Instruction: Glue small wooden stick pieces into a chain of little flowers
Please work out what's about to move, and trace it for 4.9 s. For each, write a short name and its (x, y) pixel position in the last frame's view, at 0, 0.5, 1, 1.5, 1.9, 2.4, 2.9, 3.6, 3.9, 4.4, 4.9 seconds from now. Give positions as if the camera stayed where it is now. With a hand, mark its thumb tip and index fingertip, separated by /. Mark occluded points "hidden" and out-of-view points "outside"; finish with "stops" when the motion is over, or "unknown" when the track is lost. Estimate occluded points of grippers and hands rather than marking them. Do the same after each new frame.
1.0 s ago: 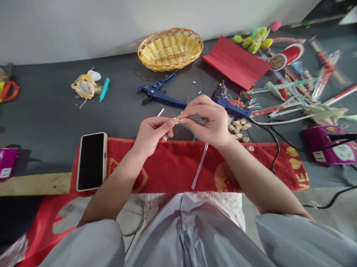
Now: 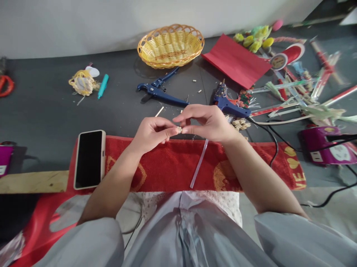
small wooden stick flower cluster: (179, 129) (180, 133) (178, 124) (176, 122) (175, 121) (175, 124) (176, 125) (176, 119) (177, 119) (177, 123) (178, 125)
left hand: (182, 130)/(177, 132) (186, 135)/(176, 138) (179, 122)/(177, 134) (178, 119)/(176, 132) (178, 118)/(174, 131) (180, 123)/(174, 134) (181, 125)/(174, 136) (173, 124)/(173, 121) (173, 123)/(175, 121) (175, 125)/(176, 126) (175, 126)/(175, 128)
right hand: (179, 134)/(174, 125) (179, 138)/(177, 134) (177, 129)/(173, 122) (177, 127)/(175, 121) (177, 123)/(173, 121) (177, 126)/(172, 125) (177, 130)/(174, 128) (176, 124)/(174, 119) (176, 125)/(175, 119) (177, 128)/(175, 124) (178, 128)/(176, 125)

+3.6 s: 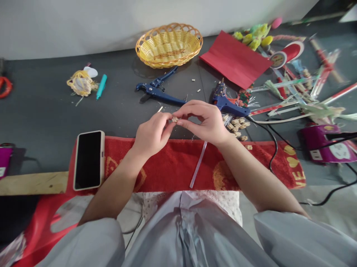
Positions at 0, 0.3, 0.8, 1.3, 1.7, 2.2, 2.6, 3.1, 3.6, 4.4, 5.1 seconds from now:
small wooden stick flower cluster: (175, 119) (176, 119) (176, 123) (176, 125) (176, 122) (175, 120) (175, 118) (174, 124) (176, 121) (175, 123) (185, 118)
left hand: (172, 124)/(172, 121) (172, 123)/(173, 121) (174, 125)/(175, 126) (173, 126)/(174, 128) (174, 124)/(172, 126) (174, 122)/(171, 124) (176, 120)/(172, 123) (178, 128)/(173, 129) (177, 128)/(177, 128) (172, 129)/(174, 126) (188, 119)/(185, 126)
right hand: (175, 124)/(173, 119) (175, 126)/(174, 119) (176, 128)/(174, 124) (177, 128)/(175, 125) (175, 128)/(171, 121) (178, 121)/(173, 120) (181, 121)/(175, 118) (180, 128)/(174, 122) (182, 125)/(176, 119) (183, 125)/(177, 121) (190, 122)/(186, 120)

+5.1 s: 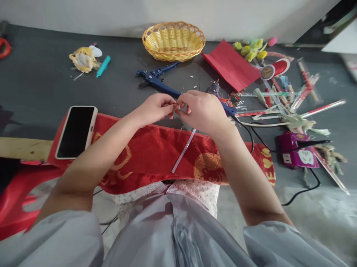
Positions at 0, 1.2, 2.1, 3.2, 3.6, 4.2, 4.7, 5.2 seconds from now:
small wooden stick flower cluster: (177, 105) (176, 105) (178, 105) (175, 107) (176, 109) (177, 109) (177, 114) (175, 111)
left hand: (179, 107)/(176, 113) (179, 104)/(175, 107) (182, 106)/(177, 106) (175, 108)/(174, 110) (174, 112)/(174, 111) (176, 113)/(176, 115) (175, 114)/(172, 119) (173, 112)/(167, 121)
right hand: (181, 110)/(178, 108) (190, 111)/(184, 109) (249, 167)/(270, 176) (212, 117)/(210, 116) (186, 111)/(181, 107) (178, 111)/(175, 107) (177, 115)/(173, 111) (176, 113)/(170, 107)

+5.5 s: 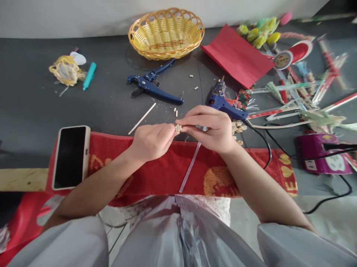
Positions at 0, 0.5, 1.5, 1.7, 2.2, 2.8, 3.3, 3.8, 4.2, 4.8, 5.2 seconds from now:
blue hot glue gun: (223, 105) (223, 105) (223, 105) (223, 105) (223, 105) (223, 105) (223, 105) (223, 105) (221, 100) (256, 79) (249, 87)
small wooden stick flower cluster: (178, 128) (180, 129) (179, 129) (180, 129) (188, 112) (193, 120) (201, 114) stops
left hand: (176, 131)/(168, 138) (177, 132)/(171, 136) (176, 132)/(171, 135) (176, 132)/(171, 136) (172, 126)/(173, 129) (168, 123)/(170, 129) (166, 123)/(169, 128) (168, 124)/(171, 129) (169, 124)/(171, 129) (170, 125)/(172, 131) (171, 127)/(173, 134)
right hand: (179, 130)/(173, 125) (179, 134)/(176, 129) (178, 137)/(175, 128) (179, 134)/(176, 129) (191, 115)/(187, 113) (199, 118)/(193, 121) (227, 97)/(219, 97) (234, 112)/(235, 110) (231, 110)/(229, 110) (258, 94)/(254, 99) (250, 99)/(253, 100)

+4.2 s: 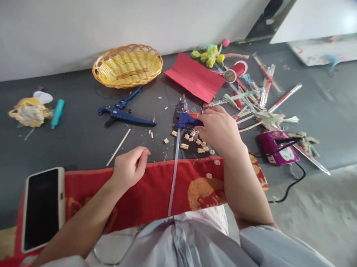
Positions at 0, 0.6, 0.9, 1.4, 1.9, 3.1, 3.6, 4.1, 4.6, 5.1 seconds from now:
blue hot glue gun: (188, 119) (211, 99) (209, 104) (213, 99) hidden (208, 108) stops
small wooden stick flower cluster: (174, 133) (174, 133) (174, 133) (174, 133) (174, 133) (175, 134) (171, 135) (157, 159) (157, 158) (157, 155)
left hand: (144, 152)/(148, 155) (146, 152)/(150, 156) (147, 154)/(151, 158) (148, 154)/(151, 159) (149, 156)/(152, 160) (154, 159)/(153, 163) (154, 160)/(155, 163) (157, 160)/(155, 157) (160, 159)/(159, 161) (159, 159)/(155, 158)
right hand: (199, 126)/(198, 126) (216, 111)/(215, 113) (213, 113)/(217, 113) (216, 111)/(220, 111) unknown

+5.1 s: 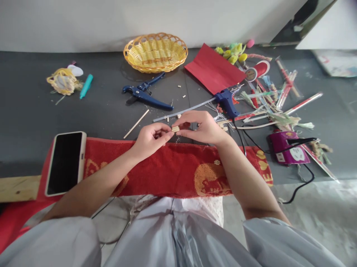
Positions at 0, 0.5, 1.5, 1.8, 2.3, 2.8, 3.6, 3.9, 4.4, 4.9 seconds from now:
small wooden stick flower cluster: (175, 129) (174, 131) (174, 130) (175, 129) (175, 128) (175, 129) (176, 136) stops
left hand: (176, 133)/(171, 135) (176, 133)/(171, 135) (176, 134)/(175, 131) (176, 132)/(179, 132) (176, 133)/(178, 131) (176, 132)/(176, 133) (173, 141)/(170, 139) (171, 139)/(169, 139) (169, 140)/(170, 138) (169, 138)/(173, 137)
right hand: (176, 133)/(173, 131) (176, 134)/(174, 131) (178, 131)/(173, 130) (178, 130)/(176, 129) (178, 131)/(177, 131) (178, 130)/(178, 131) (179, 135)/(175, 137) stops

